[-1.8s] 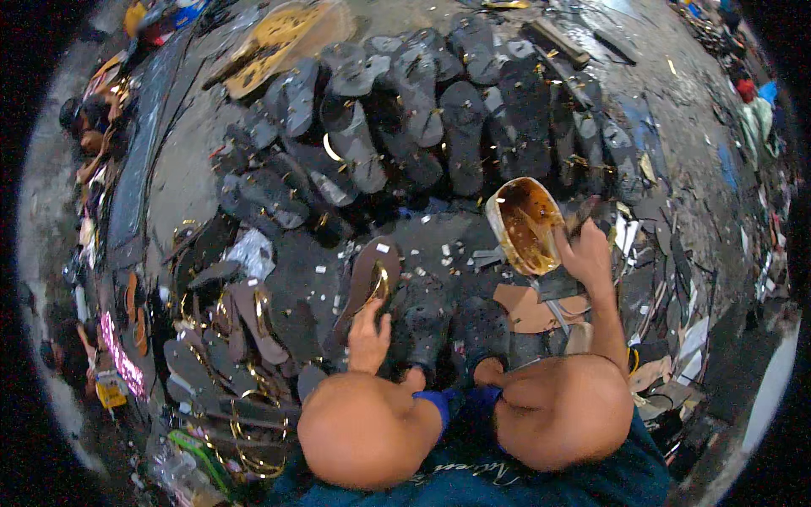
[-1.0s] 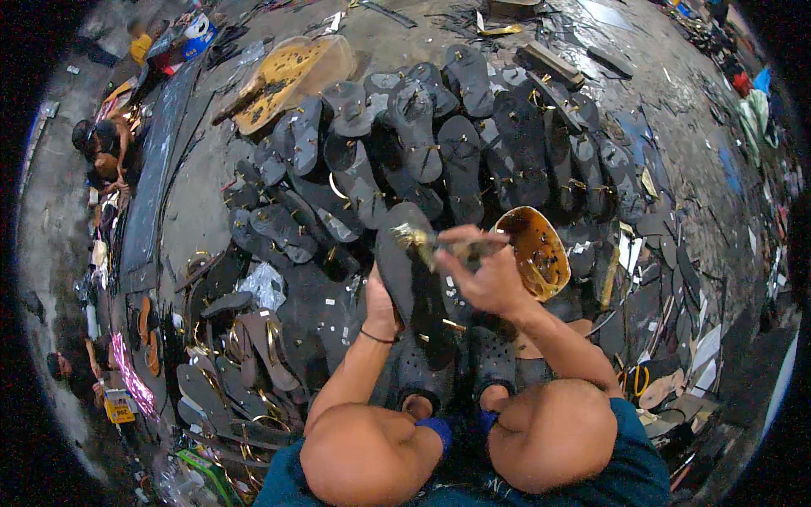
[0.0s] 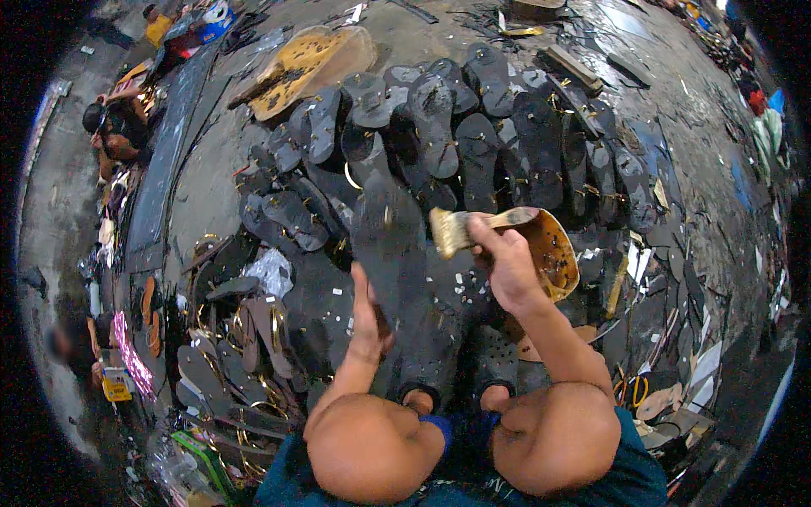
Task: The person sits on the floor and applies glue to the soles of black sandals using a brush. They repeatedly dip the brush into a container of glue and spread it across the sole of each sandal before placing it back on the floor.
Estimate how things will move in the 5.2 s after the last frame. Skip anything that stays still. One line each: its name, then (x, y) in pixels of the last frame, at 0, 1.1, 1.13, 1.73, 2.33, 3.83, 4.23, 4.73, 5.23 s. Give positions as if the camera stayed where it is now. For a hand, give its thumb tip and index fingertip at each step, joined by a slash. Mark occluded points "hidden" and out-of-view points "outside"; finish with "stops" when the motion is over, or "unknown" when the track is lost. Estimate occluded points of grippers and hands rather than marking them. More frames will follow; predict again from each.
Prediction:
wooden glue brush: (479, 224) (491, 219) (496, 217) (493, 224) (540, 247) (548, 271) (488, 231) (488, 226) (477, 222)
black-soled sandal with gold straps: (389, 260) (382, 200) (378, 198) (364, 220) (323, 222) hidden hidden hidden hidden
black-soled sandal with gold straps: hidden hidden hidden hidden hidden (423, 311) (438, 276) (431, 265) (386, 264)
left hand: (351, 240)/(394, 228) (331, 204)/(386, 188) (333, 206)/(381, 188) (333, 231)/(356, 216) (281, 202)/(288, 196) (455, 310)/(456, 286) (402, 235)/(429, 234) (393, 245)/(416, 238) (356, 254)/(414, 248)
right hand: (476, 224)/(464, 223) (468, 227)/(476, 220) (469, 227)/(476, 220) (474, 233)/(471, 223) (529, 248)/(532, 239) (533, 281)/(533, 268) (467, 241)/(470, 226) (463, 235)/(462, 224) (464, 229)/(458, 225)

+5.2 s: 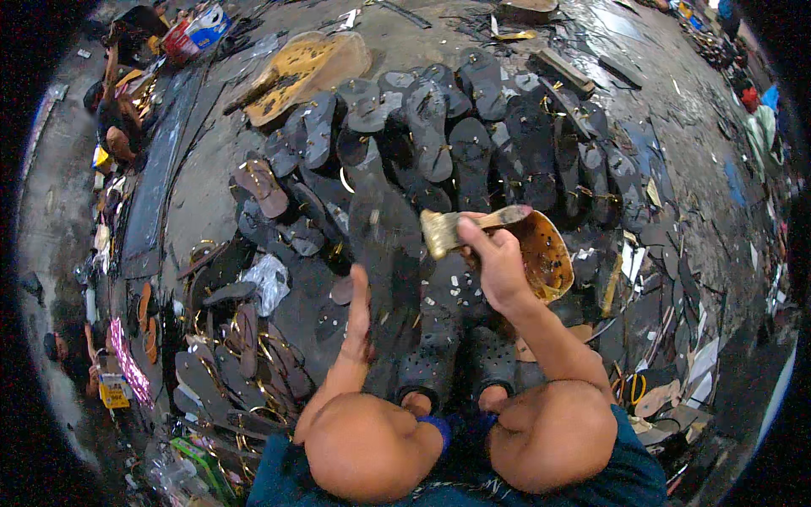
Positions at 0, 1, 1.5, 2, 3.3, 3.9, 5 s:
wooden glue brush: (473, 224) (466, 232) (503, 233) (577, 246) (482, 243) (476, 246) (484, 273)
black-soled sandal with gold straps: (384, 266) (388, 202) (340, 184) (291, 152) stops
black-soled sandal with gold straps: (343, 289) (343, 289) (343, 289) (343, 289) (450, 269) (445, 267) (390, 210)
left hand: (354, 257)/(411, 251) (350, 209)/(402, 206) (325, 192)/(345, 181) (337, 238)/(334, 231) (407, 243)/(432, 242) (392, 246)/(416, 241) (367, 219)/(397, 212)
right hand: (460, 231)/(455, 227) (460, 233)/(466, 221) (483, 243)/(483, 231) (555, 248)/(561, 243) (472, 254)/(476, 244) (475, 242)/(469, 234) (455, 284)/(459, 273)

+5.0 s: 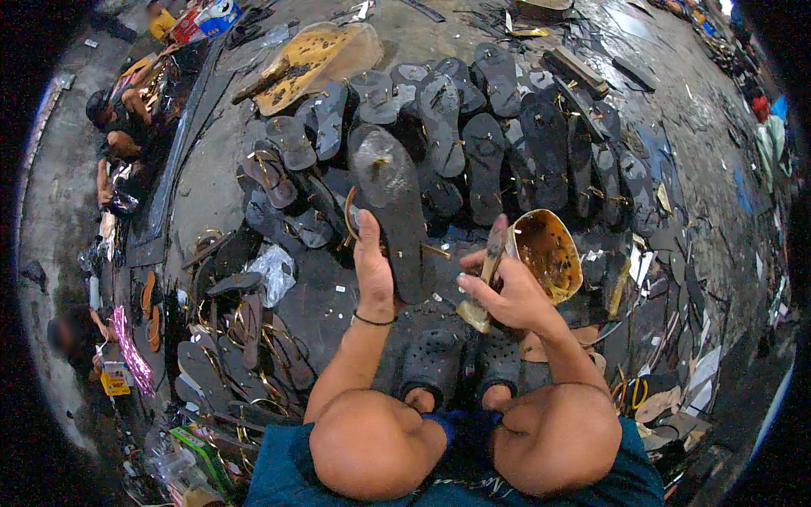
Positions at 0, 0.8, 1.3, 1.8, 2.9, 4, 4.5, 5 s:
wooden glue brush: (487, 273) (485, 275) (492, 219) (447, 250) (462, 256) (548, 278) (536, 239) (583, 309)
black-soled sandal with gold straps: (389, 209) (427, 201) (401, 202) (389, 205) (421, 226) (331, 169) stops
black-soled sandal with gold straps: hidden hidden hidden hidden hidden hidden (409, 312) (418, 297)
left hand: (365, 215)/(397, 207) (395, 227)/(422, 210) (365, 206)/(404, 198) (361, 213)/(421, 218) (396, 234)/(416, 228) (232, 287)/(230, 279) (361, 340)/(346, 321) (408, 311)/(391, 300)
right hand: (457, 284)/(461, 272) (464, 270)/(458, 270) (471, 229)/(473, 214) (431, 255)/(435, 241) (455, 255)/(452, 244) (541, 275)/(540, 271) (542, 235)/(550, 229) (571, 325)/(573, 313)

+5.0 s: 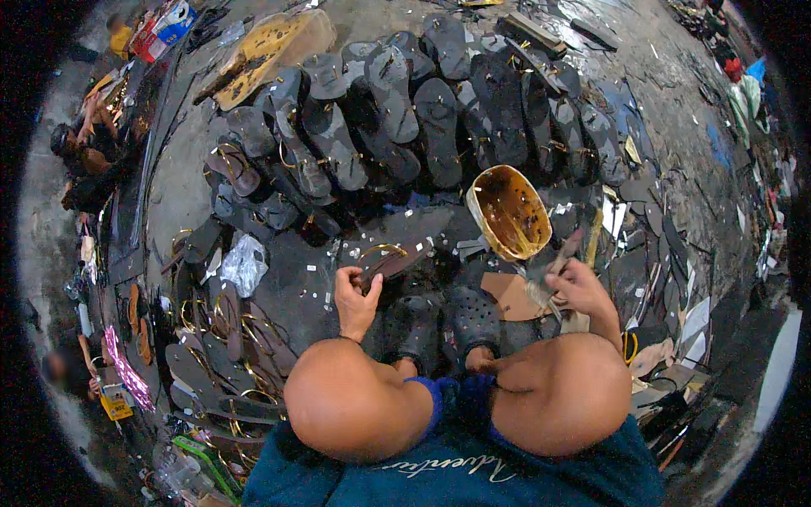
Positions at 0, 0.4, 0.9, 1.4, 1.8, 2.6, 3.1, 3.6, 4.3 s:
wooden glue brush: (561, 264) (563, 243) (532, 237) (436, 209) (457, 165) (438, 185) (433, 199) (502, 199) (506, 223)
black-soled sandal with gold straps: (393, 265) (402, 274) (415, 269) (399, 232) (413, 228) (348, 175) (353, 178) (342, 186) (363, 109)
left hand: (384, 279)/(366, 270) (386, 286)/(372, 277) (443, 278)/(444, 246) (370, 204)/(399, 200) (378, 209)/(390, 198) (319, 183)/(374, 180) (318, 180)/(368, 174) (328, 210)/(340, 193) (245, 299)/(219, 292)
right hand: (550, 281)/(552, 269) (570, 242)/(555, 234) (525, 239)/(523, 228) (421, 211)/(427, 199) (434, 182)/(439, 168) (418, 194)/(422, 184) (412, 214)/(418, 200) (479, 206)/(479, 199) (493, 225)/(489, 216)

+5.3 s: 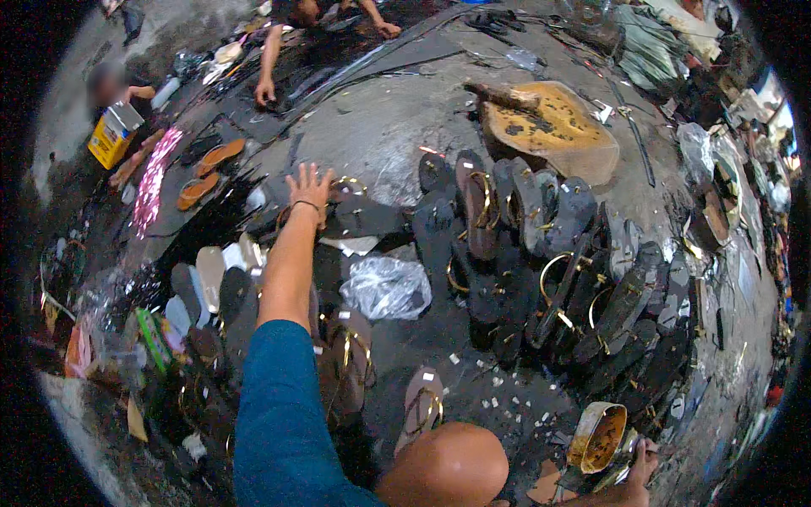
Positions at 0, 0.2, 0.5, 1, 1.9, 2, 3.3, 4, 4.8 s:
wooden glue brush: (623, 472) (625, 477) (630, 455) (639, 434) (578, 465) (584, 465) (585, 474) hidden hidden
black-soled sandal with gold straps: (323, 198) (323, 198) (334, 217) (362, 386) (446, 413) (458, 405) (533, 391) (612, 354) (588, 374)
yellow-handled scissors: outside outside outside outside outside outside outside (599, 479) (582, 473)
left hand: (318, 225)/(329, 170) (320, 230)/(311, 185) (307, 232)/(305, 205) (361, 284)/(357, 250) (450, 392)/(482, 384) (455, 396)/(489, 381) (560, 433)/(560, 422) (631, 373)/(632, 370) (608, 406)/(606, 389)
right hand: (643, 442)/(646, 438) (641, 463)/(645, 462) (635, 441)/(638, 439) (630, 431)/(634, 428) (558, 454)/(553, 451) (561, 457)/(559, 453) outside (576, 469)/(564, 462) (575, 449)/(555, 444)

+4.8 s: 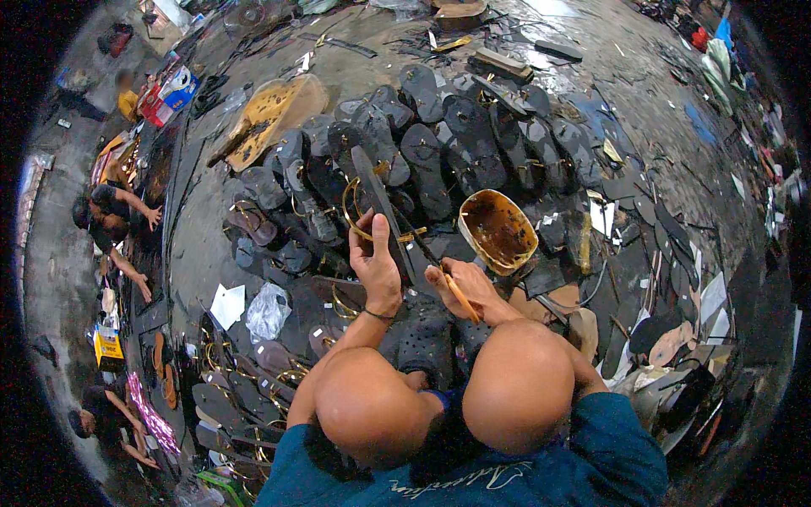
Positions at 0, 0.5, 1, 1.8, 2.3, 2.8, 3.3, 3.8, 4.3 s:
wooden glue brush: hidden hidden hidden (517, 278) (512, 217) (556, 248) (464, 169) (440, 191) (463, 189)
black-soled sandal with gold straps: (340, 298) (340, 298) (376, 298) (418, 297) (435, 287) (403, 287) (401, 248) (402, 248) (393, 308)
black-soled sandal with gold straps: (379, 215) (392, 211) (364, 216) (360, 161) stops
yellow-handled scissors: (446, 279) (457, 279) (525, 295) (627, 313) stops
left hand: (379, 218)/(375, 211) (393, 219)/(388, 211) (369, 234)/(364, 225) (430, 315)/(424, 289) (447, 289)/(438, 266) (384, 250)/(398, 246) (367, 216)/(394, 206) (365, 224)/(394, 213) (380, 273)/(407, 279)
right hand: (426, 268)/(448, 279) (441, 265)/(445, 287) (506, 272)/(520, 280) (508, 279)/(522, 277) (504, 217)/(510, 209) (558, 240)/(551, 234) (432, 184)/(438, 172) (417, 215)/(420, 204) (453, 190)/(448, 186)

